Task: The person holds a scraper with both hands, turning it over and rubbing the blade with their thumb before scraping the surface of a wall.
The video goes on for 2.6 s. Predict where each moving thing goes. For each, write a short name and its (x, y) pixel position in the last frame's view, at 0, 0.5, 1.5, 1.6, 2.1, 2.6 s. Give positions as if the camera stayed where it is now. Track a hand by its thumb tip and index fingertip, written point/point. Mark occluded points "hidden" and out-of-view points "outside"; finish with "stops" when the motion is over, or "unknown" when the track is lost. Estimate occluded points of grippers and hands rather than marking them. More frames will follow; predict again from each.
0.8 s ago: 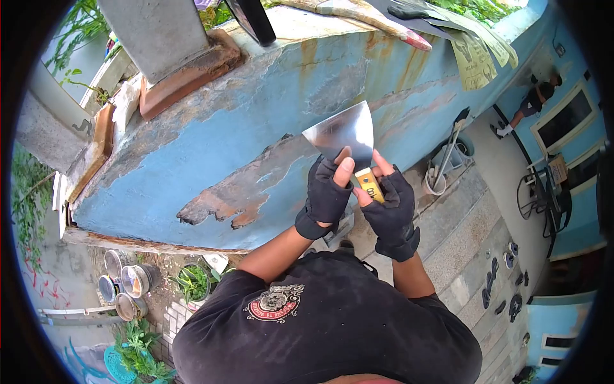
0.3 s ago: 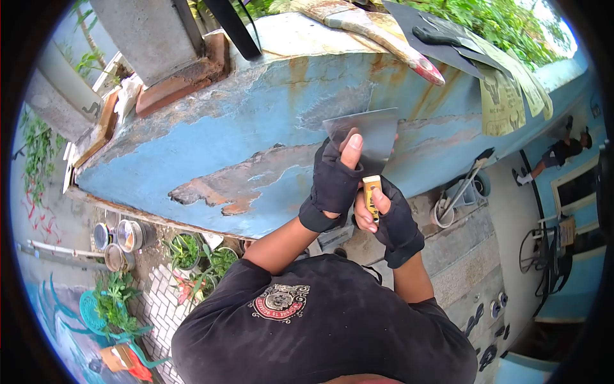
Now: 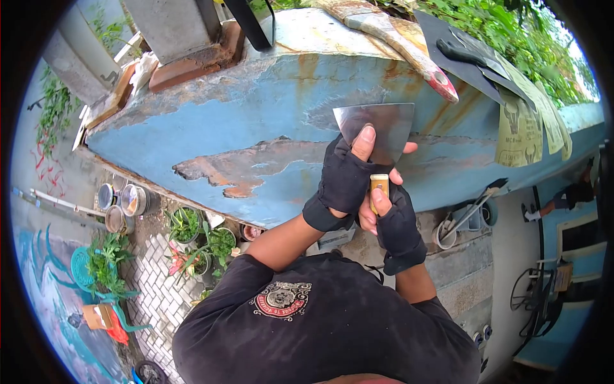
metal scraper with yellow handle: (378, 149) (380, 143) (376, 145) (378, 147) (370, 142) (362, 135)
left hand: (365, 119)/(391, 124) (363, 116)/(388, 123) (360, 119)/(389, 134) (361, 120)/(389, 134) (355, 118)/(382, 131) (351, 114)/(376, 126)
right hand: (376, 184)/(367, 193) (370, 188)/(364, 192) (368, 191)/(361, 183) (369, 190)/(361, 182) (363, 189)/(356, 176) (357, 186)/(349, 171)

